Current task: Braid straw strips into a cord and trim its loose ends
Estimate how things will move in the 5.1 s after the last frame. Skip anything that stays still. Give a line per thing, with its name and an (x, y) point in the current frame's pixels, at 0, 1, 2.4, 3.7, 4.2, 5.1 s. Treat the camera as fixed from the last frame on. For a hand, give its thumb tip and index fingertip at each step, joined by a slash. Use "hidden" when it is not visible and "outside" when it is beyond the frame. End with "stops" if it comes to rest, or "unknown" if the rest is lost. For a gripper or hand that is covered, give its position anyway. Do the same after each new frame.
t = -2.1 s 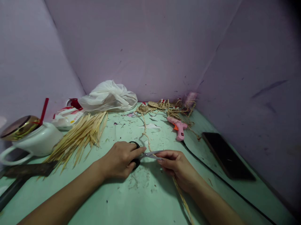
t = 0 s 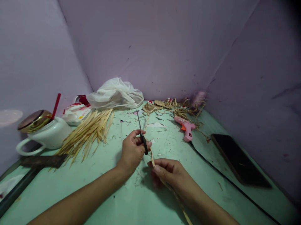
black-handled scissors: (142, 134) (151, 152) (148, 143) (150, 148) stops
braided straw cord: (153, 162) (165, 152) (167, 152) (168, 154) (168, 153) (166, 153)
left hand: (153, 141)/(144, 133) (143, 161)/(153, 145) (142, 153)/(149, 141) (140, 154)/(151, 142) (141, 156)/(152, 143) (145, 159)/(152, 148)
right hand: (153, 167)/(148, 168) (164, 153)/(160, 150) (167, 155)/(163, 149) (166, 155)/(162, 147) (164, 155)/(161, 150) (165, 156)/(161, 150)

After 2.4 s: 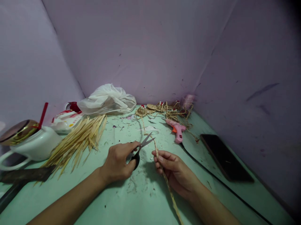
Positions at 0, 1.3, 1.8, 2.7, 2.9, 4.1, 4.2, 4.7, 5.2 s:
black-handled scissors: (140, 148) (142, 152) (143, 154) (143, 154) (143, 157) (134, 140) (129, 138) (129, 139) (139, 141)
braided straw cord: (158, 155) (159, 157) (158, 156) (157, 156) (158, 158) (154, 157) (150, 162) (140, 170) (144, 176)
left hand: (134, 158)/(141, 146) (132, 159)/(143, 146) (133, 161)/(144, 147) (137, 164)/(144, 152) (137, 168)/(145, 153) (135, 150)/(137, 141) (137, 144)/(134, 137) (141, 145)/(134, 136) (143, 151)/(141, 141)
right hand: (157, 158)/(153, 153) (156, 159)/(153, 151) (154, 159)/(152, 154) (155, 160)/(152, 153) (157, 160)/(153, 154) (154, 161)/(149, 154) (151, 166)/(146, 159) (143, 170)/(139, 171) (141, 183)/(147, 186)

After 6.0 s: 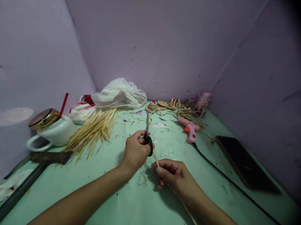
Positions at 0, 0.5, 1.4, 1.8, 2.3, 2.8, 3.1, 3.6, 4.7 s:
black-handled scissors: (147, 136) (140, 128) (115, 139) stops
braided straw cord: (157, 162) (168, 153) (164, 156) (159, 158) (158, 161) (158, 163) (158, 160) (159, 162) (161, 161)
left hand: (155, 145)/(151, 136) (141, 139)/(140, 135) (150, 143)/(147, 153) (156, 143)/(151, 149) (159, 146)/(154, 152) (163, 156)/(158, 156) (162, 152)/(156, 152) (162, 161)/(158, 162) (163, 149)/(157, 156)
right hand: (154, 168)/(152, 168) (163, 157)/(159, 153) (165, 163)/(159, 149) (159, 162)/(158, 158) (157, 163)/(154, 164) (158, 167)/(155, 172) (158, 166)/(152, 165) (159, 165)/(158, 169) (161, 168)/(163, 171)

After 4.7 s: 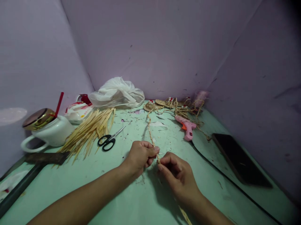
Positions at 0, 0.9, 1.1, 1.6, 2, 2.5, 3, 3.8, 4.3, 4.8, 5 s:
black-handled scissors: (112, 138) (112, 138) (116, 135) (113, 132) (114, 130) (153, 152) (155, 152) (157, 151) (122, 130) (121, 132) (114, 137)
braided straw cord: (158, 159) (158, 159) (162, 154) (163, 153) (163, 153) (166, 151) (166, 152) (168, 153) (165, 154) (162, 158) (159, 161)
left hand: (161, 147)/(155, 154) (154, 145)/(149, 153) (113, 142)/(113, 143) (105, 140)/(109, 137) (109, 134)/(110, 129) (141, 158)/(150, 146) (141, 159)/(154, 145) (141, 158)/(154, 152) (118, 137)/(117, 138) (120, 139)/(118, 143) (143, 138)/(145, 144)
right hand: (158, 166)/(160, 169) (157, 163)/(156, 164) (161, 157)/(160, 156) (162, 156)/(160, 155) (162, 154)/(162, 154) (166, 154)/(166, 151) (165, 158)/(165, 152) (166, 156)/(167, 154) (164, 159)/(163, 154) (162, 165)/(161, 159) (160, 168)/(159, 162)

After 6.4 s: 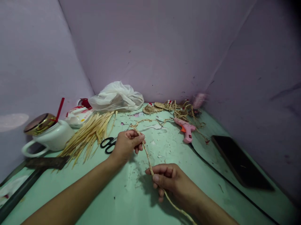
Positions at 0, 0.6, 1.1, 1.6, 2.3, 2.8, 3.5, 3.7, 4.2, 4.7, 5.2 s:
black-handled scissors: (112, 142) (112, 142) (112, 142) (112, 142) (112, 142) (114, 139) (149, 166) (147, 165) stops
braided straw cord: (150, 166) (150, 166) (154, 167) (144, 166) (155, 158) (155, 159) (157, 159) (154, 159) (154, 160) (155, 161) (154, 162)
left hand: (147, 136)/(143, 139) (146, 135)/(139, 141) (153, 146)/(148, 150) (128, 122)/(131, 117) (136, 119)/(135, 118) (109, 143)/(111, 143) (136, 176)/(148, 158) (136, 175)/(147, 155) (132, 175)/(146, 158) (132, 170)/(146, 159) (131, 176)/(146, 156)
right hand: (151, 177)/(147, 175) (148, 179)/(150, 179) (150, 173)/(148, 178) (144, 183)/(145, 190) (153, 163)/(150, 167) (153, 163)/(150, 165) (156, 163)/(156, 160) (155, 167)/(153, 162) (156, 168)/(154, 163) (157, 168)/(154, 164) (154, 171)/(153, 165)

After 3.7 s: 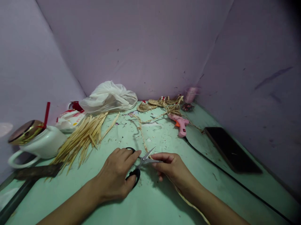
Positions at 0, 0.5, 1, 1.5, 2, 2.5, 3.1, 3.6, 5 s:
black-handled scissors: (140, 163) (139, 164) (139, 163) (139, 163) (138, 163) (133, 153) (135, 159) (134, 159) (129, 148)
braided straw cord: (150, 156) (149, 157) (150, 158) (149, 160) (150, 159) (153, 157) (152, 160) (152, 162) (152, 159)
left hand: (132, 174)/(142, 153) (129, 174)/(142, 156) (128, 170)/(142, 157) (128, 175)/(142, 155) (127, 171)/(142, 157) (128, 165)/(135, 148) (124, 168)/(137, 151) (121, 167)/(137, 153) (125, 158)/(132, 147)
right hand: (150, 164)/(148, 159) (151, 165)/(149, 160) (152, 165)/(149, 161) (149, 168)/(148, 163) (150, 166)/(148, 163) (152, 162)/(149, 156) (156, 167)/(147, 158) (154, 167)/(147, 159) (154, 165)/(149, 159)

